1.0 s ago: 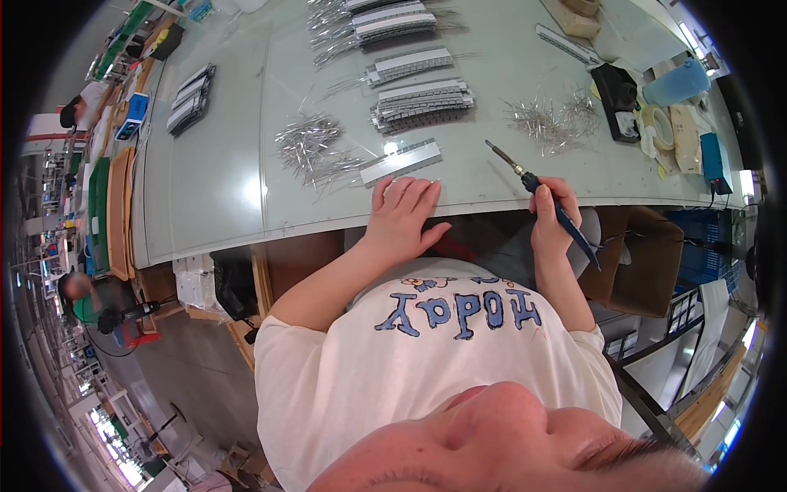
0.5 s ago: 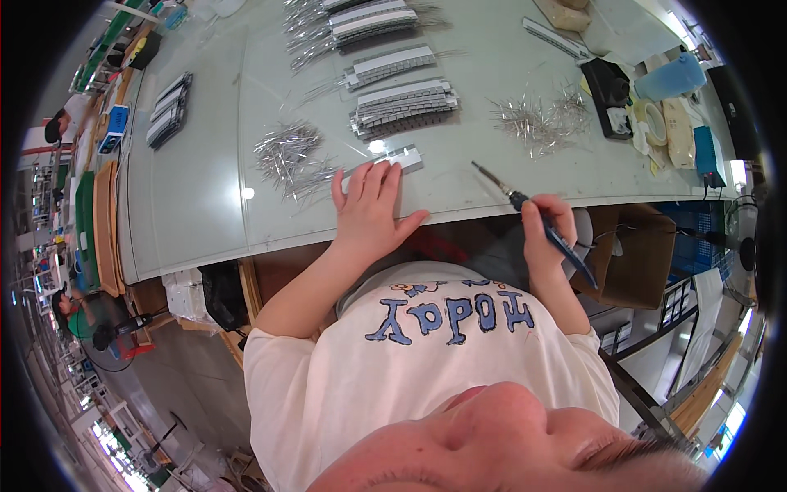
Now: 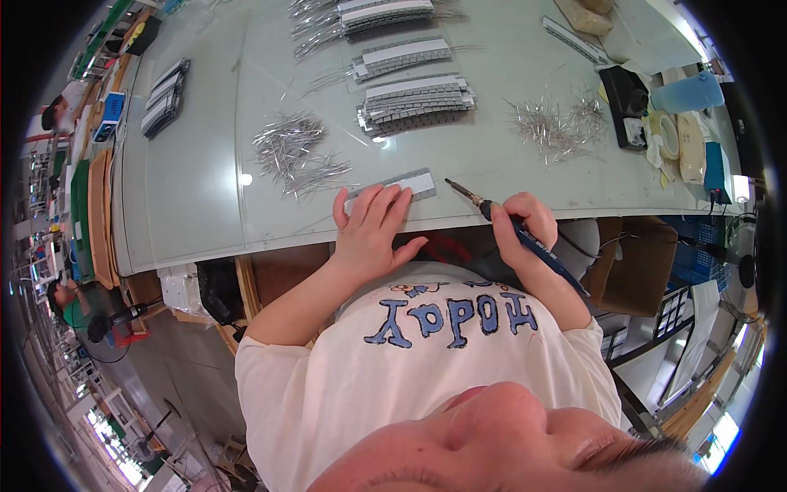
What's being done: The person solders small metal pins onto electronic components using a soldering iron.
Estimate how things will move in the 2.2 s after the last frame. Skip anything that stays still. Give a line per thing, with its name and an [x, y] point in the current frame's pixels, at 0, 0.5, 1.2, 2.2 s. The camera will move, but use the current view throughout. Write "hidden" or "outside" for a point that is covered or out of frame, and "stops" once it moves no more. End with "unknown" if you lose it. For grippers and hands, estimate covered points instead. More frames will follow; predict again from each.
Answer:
blue-handled soldering iron: [525, 222] [507, 222] [509, 222] [552, 194]

